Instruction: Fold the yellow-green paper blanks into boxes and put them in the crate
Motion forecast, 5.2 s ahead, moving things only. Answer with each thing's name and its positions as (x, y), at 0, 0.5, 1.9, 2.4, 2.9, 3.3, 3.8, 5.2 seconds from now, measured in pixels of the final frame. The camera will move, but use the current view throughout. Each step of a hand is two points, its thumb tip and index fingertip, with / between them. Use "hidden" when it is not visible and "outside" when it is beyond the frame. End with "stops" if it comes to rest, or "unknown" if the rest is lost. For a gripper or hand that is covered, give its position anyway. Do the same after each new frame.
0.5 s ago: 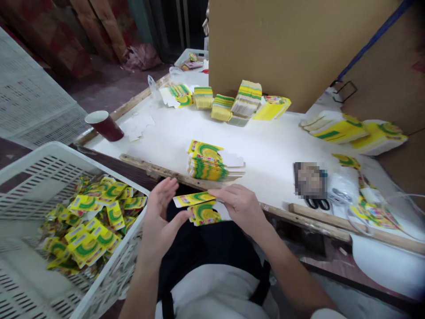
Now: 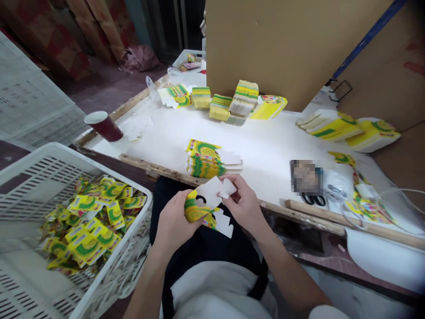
yellow-green paper box: (201, 203) (201, 197) (203, 199) (201, 204) (83, 191) hidden hidden hidden
yellow-green paper box: (212, 221) (212, 221) (212, 221) (212, 221) (202, 213) (213, 217) (208, 209) (211, 205)
left hand: (203, 213)/(194, 195) (207, 206)/(191, 179) (203, 209)/(195, 189) (202, 214)/(200, 198) (162, 215)/(160, 191) (205, 222)/(210, 198) (204, 217)/(202, 199) (219, 214)/(207, 197)
right hand: (221, 192)/(221, 179) (220, 195)/(226, 182) (214, 201)/(206, 184) (211, 208)/(202, 206) (221, 223)/(214, 205) (222, 220)/(216, 212) (219, 217)/(211, 209) (218, 203)/(220, 200)

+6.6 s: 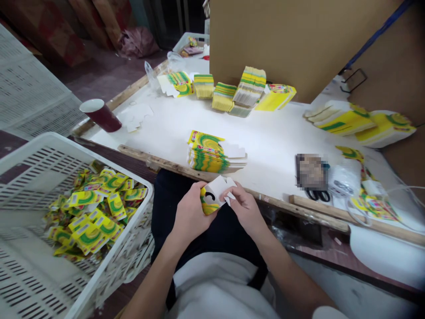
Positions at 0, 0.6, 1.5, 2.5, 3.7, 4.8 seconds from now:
left hand: (215, 206)/(208, 187) (219, 204)/(208, 187) (221, 200)/(201, 178) (221, 205)/(210, 188) stops
right hand: (226, 195)/(223, 202) (227, 195)/(224, 202) (232, 194)/(226, 190) (227, 189)/(219, 193) (216, 203)/(203, 187) (214, 208)/(197, 197)

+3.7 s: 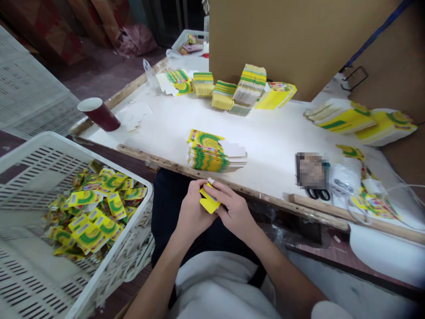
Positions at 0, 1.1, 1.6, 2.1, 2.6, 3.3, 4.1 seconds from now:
right hand: (217, 202)/(203, 186) (214, 208)/(197, 197) (213, 207)/(200, 198) (214, 207)/(200, 198) (213, 208)/(201, 198) (213, 205)/(202, 202) (218, 205)/(206, 200)

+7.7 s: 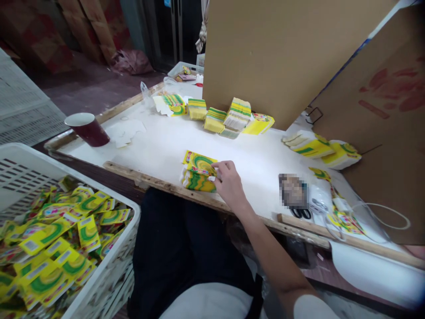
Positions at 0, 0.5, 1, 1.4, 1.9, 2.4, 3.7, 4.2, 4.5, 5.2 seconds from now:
yellow-green paper box: (203, 163) (204, 163) (210, 157) (163, 216) (172, 215) (187, 227) (195, 219) (200, 218) (198, 217) (177, 216)
right hand: (218, 178)/(211, 166) (218, 178)/(212, 167) (219, 182)/(222, 167) (188, 233)/(185, 223) (182, 235)/(186, 217) (207, 218)/(197, 223) (209, 223)/(197, 207) (208, 229)/(197, 217) (208, 230)/(200, 217) (201, 232)/(201, 198)

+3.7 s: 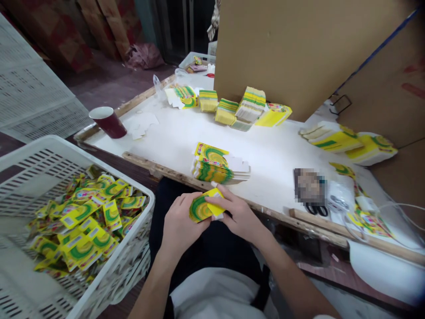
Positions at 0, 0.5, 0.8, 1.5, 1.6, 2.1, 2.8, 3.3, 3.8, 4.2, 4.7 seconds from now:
yellow-green paper box: (205, 206) (209, 206) (208, 205) (187, 202) (111, 197) (75, 234) stops
yellow-green paper box: (214, 154) (214, 154) (214, 154) (214, 154) (214, 154) (214, 154) (177, 203) (191, 195) (196, 188) (204, 202) (202, 194)
left hand: (206, 215)/(202, 197) (212, 215)/(208, 196) (211, 215)/(207, 197) (188, 208)/(175, 193) (129, 209)/(127, 192) (154, 191)/(152, 185) (168, 198)/(183, 184) (176, 203)/(187, 186) (182, 189)/(174, 179) (216, 223)/(208, 192) (216, 204)/(197, 187)
right hand: (218, 211)/(207, 196) (217, 217)/(207, 206) (217, 218)/(209, 205) (210, 219)/(211, 188) (222, 206)/(223, 180) (233, 164)/(230, 153) (199, 217)/(199, 202) (201, 208)/(203, 196) (215, 195)/(208, 194) (208, 204)/(199, 210) (219, 196)/(222, 175)

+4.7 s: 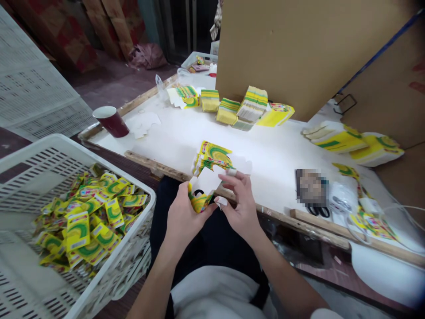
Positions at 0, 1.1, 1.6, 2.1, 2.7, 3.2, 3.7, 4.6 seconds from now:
yellow-green paper box: (203, 192) (206, 195) (213, 204) (212, 202) stops
left hand: (216, 203)/(198, 186) (216, 205)/(204, 186) (219, 210)/(213, 193) (216, 212)/(206, 186) (209, 211)/(207, 190) stops
right hand: (219, 195)/(222, 174) (214, 200)/(212, 189) (217, 192)/(209, 181) (216, 203)/(205, 188) (217, 201)/(206, 184) (216, 206)/(209, 184) (215, 208)/(207, 185) (218, 206)/(210, 189)

